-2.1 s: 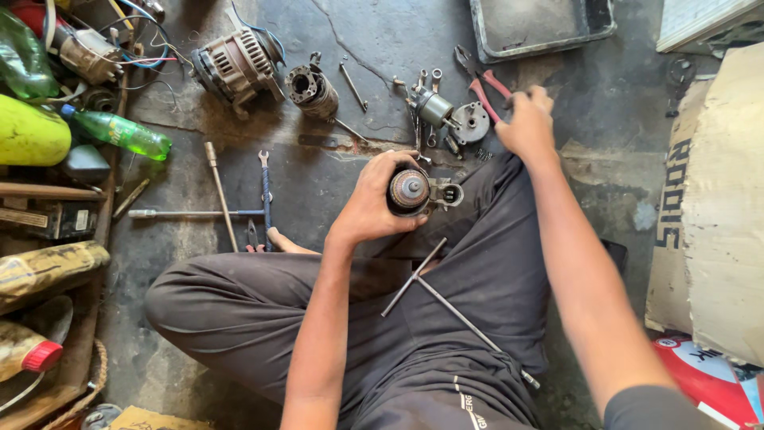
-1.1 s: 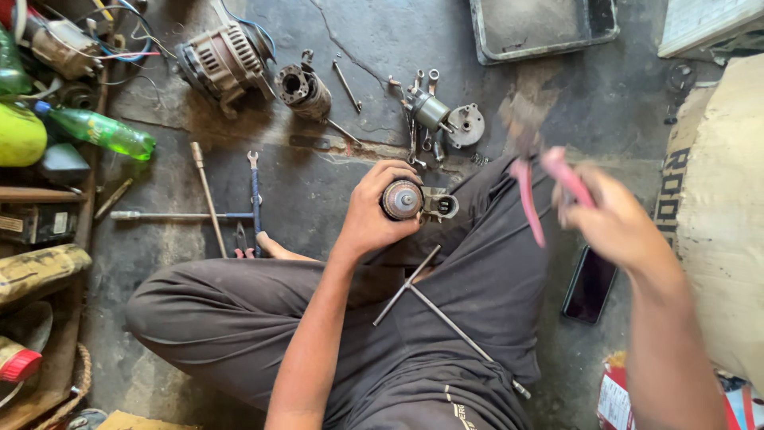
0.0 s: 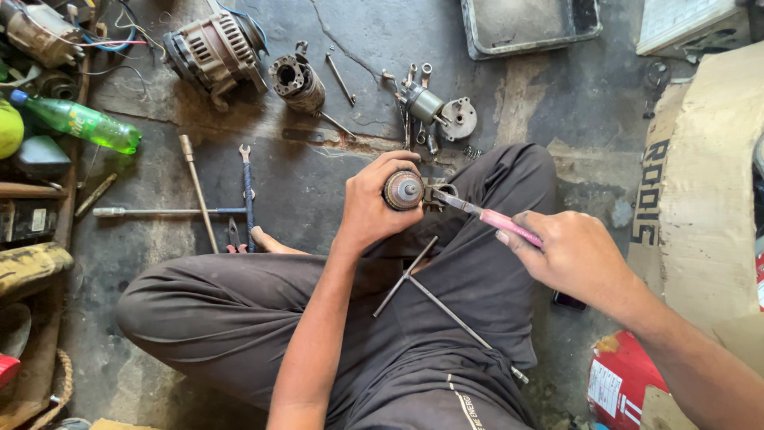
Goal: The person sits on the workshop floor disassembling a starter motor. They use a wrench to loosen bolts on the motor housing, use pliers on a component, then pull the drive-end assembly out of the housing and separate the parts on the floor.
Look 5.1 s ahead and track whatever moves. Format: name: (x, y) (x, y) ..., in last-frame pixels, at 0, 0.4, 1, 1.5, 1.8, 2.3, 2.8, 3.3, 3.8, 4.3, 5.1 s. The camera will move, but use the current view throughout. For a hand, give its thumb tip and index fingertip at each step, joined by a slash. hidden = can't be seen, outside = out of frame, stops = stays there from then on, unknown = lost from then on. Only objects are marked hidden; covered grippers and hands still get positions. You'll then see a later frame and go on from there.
pink-handled pliers: (489, 216) (489, 217) (491, 224) (493, 226) (492, 228) (492, 228) (487, 227) (486, 228) (483, 224) (488, 228) (523, 191)
starter armature with yellow bands and pinion: (403, 190) (405, 193) (403, 194) (406, 198) (406, 197) (403, 195) (403, 190) (403, 191) (392, 186) (381, 181) (378, 184)
aluminium drive-end housing: (434, 195) (433, 196) (433, 198) (436, 197) (436, 198) (434, 199) (435, 199) (435, 197) (376, 179) stops
left hand: (418, 205)/(412, 173) (419, 203)/(412, 172) (420, 203)/(413, 177) (423, 207)/(418, 179) (425, 203)/(418, 178) (417, 215)/(423, 178) (420, 209)/(422, 181) (421, 211)/(422, 174) (424, 198)/(416, 168) (429, 196)/(419, 197) (432, 191)/(426, 188)
right hand: (501, 239)/(517, 234) (506, 238)/(511, 228) (513, 244)/(515, 234) (511, 246)/(512, 236) (510, 250)/(511, 239) (511, 248)/(511, 240) (507, 245)/(504, 246) (505, 249)/(502, 246) (497, 241)/(495, 236) (495, 242)/(494, 235) (539, 210)/(544, 203)

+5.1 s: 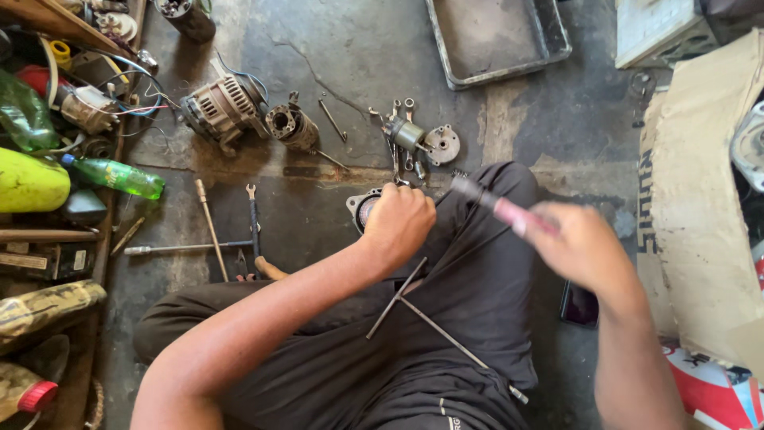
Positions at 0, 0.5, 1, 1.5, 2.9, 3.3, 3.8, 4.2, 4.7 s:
pink-handled pliers: (504, 209) (496, 124) (493, 130) stops
starter armature with yellow bands and pinion: (369, 211) (362, 214) hidden hidden (379, 217) (323, 204) (335, 208) (323, 208) (291, 214)
aluminium drive-end housing: (359, 208) (359, 208) (359, 208) (420, 222) (405, 220) (365, 215) (360, 226) (387, 240) (408, 275)
starter shift fork lever: hidden hidden hidden hidden (422, 165) (393, 175) stops
left hand: (420, 215)/(415, 213) (411, 236)/(414, 216) (399, 217)/(402, 207) (412, 213)/(427, 161) (402, 234)/(382, 195) (309, 211)/(326, 188) (311, 212)/(344, 196) (288, 206)/(321, 187) (261, 202)/(284, 192)
right hand: (521, 226)/(528, 219) (491, 128)/(502, 121) (452, 175)/(457, 156) (416, 236)/(408, 208) (433, 180)/(436, 154) (407, 252)/(407, 186) (358, 265)/(383, 204) (385, 273)/(415, 221) (455, 313)/(448, 240)

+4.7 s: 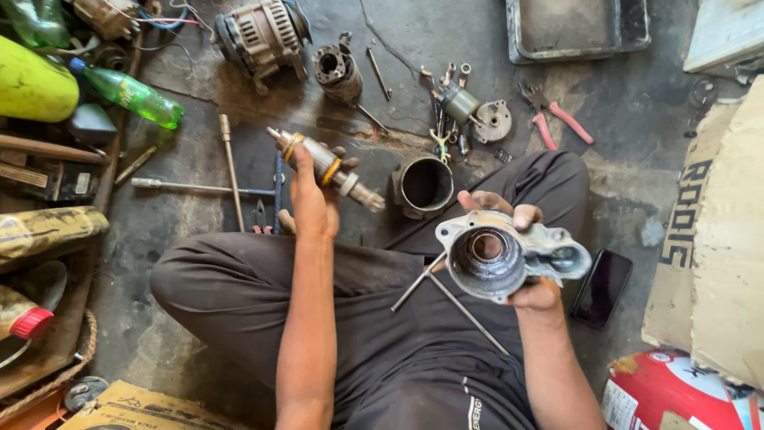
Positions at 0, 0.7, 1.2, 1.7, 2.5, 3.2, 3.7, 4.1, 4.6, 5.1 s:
starter armature with yellow bands and pinion: (323, 167) (333, 146) (328, 157) (328, 163) (344, 174) (394, 136) (414, 162) (391, 167) (388, 173) (383, 173)
aluminium drive-end housing: (504, 254) (541, 254) (553, 251) (566, 250) (445, 186) (453, 188) stops
left hand: (296, 149)/(318, 142) (360, 135)/(328, 132) (346, 131)/(322, 128) (315, 129)/(307, 127) (301, 143)/(337, 139) (363, 124)/(400, 96) (411, 135)/(422, 120) (372, 137)/(393, 126) (368, 142)/(386, 136) (359, 142)/(374, 136)
right hand: (515, 298)/(518, 223) (530, 304)/(548, 223) (529, 307)/(554, 221) (525, 305)/(574, 231) (429, 220)/(462, 171) (477, 234)/(503, 199) (480, 215)/(463, 212) (444, 237)/(445, 218) (423, 239)/(452, 224) (432, 233)/(441, 217)

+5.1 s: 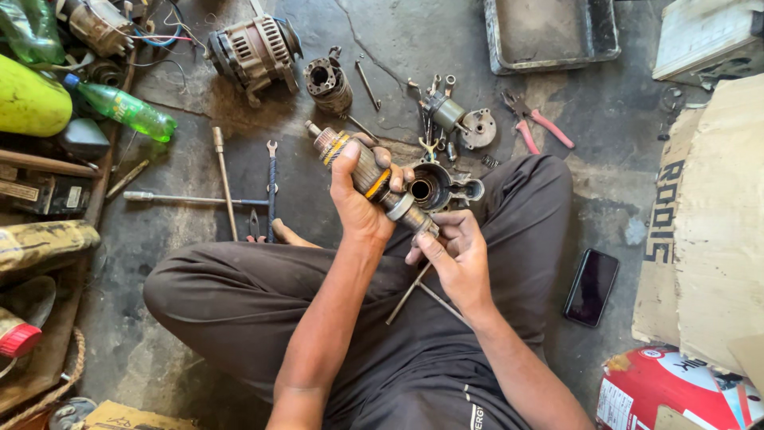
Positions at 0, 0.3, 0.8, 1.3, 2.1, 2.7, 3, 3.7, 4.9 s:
right hand: (423, 236)/(431, 220) (437, 220)/(428, 219) (408, 247)/(432, 228) (411, 240)/(425, 232) (415, 229)/(425, 209) (415, 233)/(427, 220) (425, 233)/(431, 206) (422, 222)/(429, 217) (428, 235)/(437, 213)

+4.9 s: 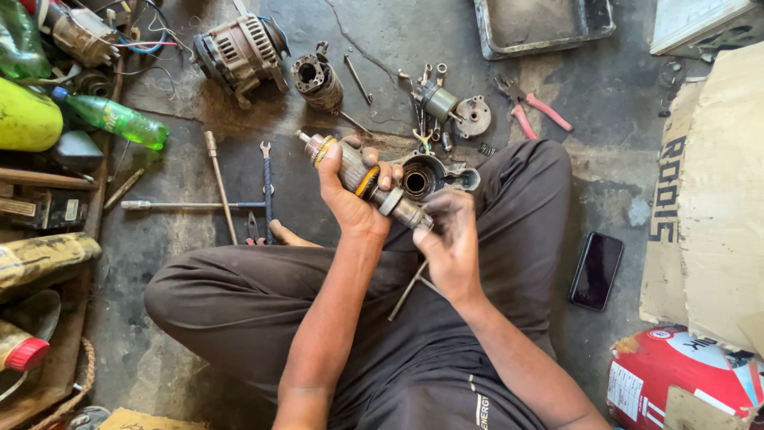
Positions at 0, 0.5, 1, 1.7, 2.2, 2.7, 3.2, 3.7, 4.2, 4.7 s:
right hand: (425, 228)/(433, 205) (427, 232)/(434, 217) (419, 234)/(426, 222) (431, 207)/(416, 209) (403, 225)/(426, 206) (413, 220)/(417, 203) (406, 222)/(415, 203) (403, 225)/(415, 197) (388, 228)/(419, 184) (397, 224)/(416, 211)

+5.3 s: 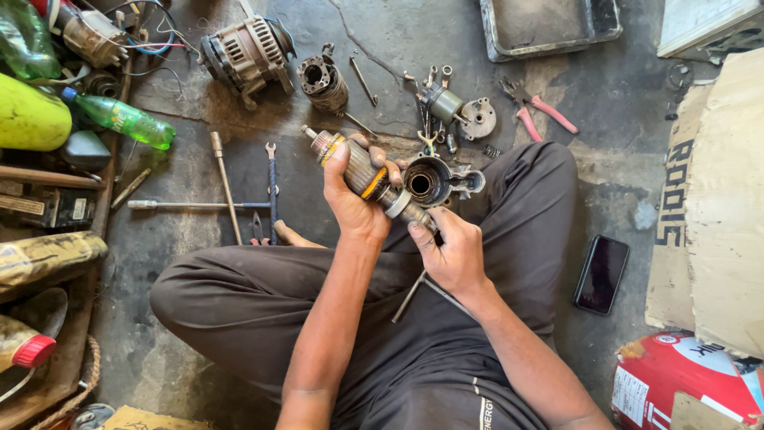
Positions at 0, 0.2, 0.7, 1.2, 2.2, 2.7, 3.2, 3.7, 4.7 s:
right hand: (410, 222)/(422, 218) (407, 224)/(419, 217) (402, 234)/(423, 220) (407, 232)/(420, 217) (416, 228)/(426, 220) (438, 219)/(431, 240) (425, 231)/(427, 218) (435, 224)/(432, 241) (448, 217)/(436, 245)

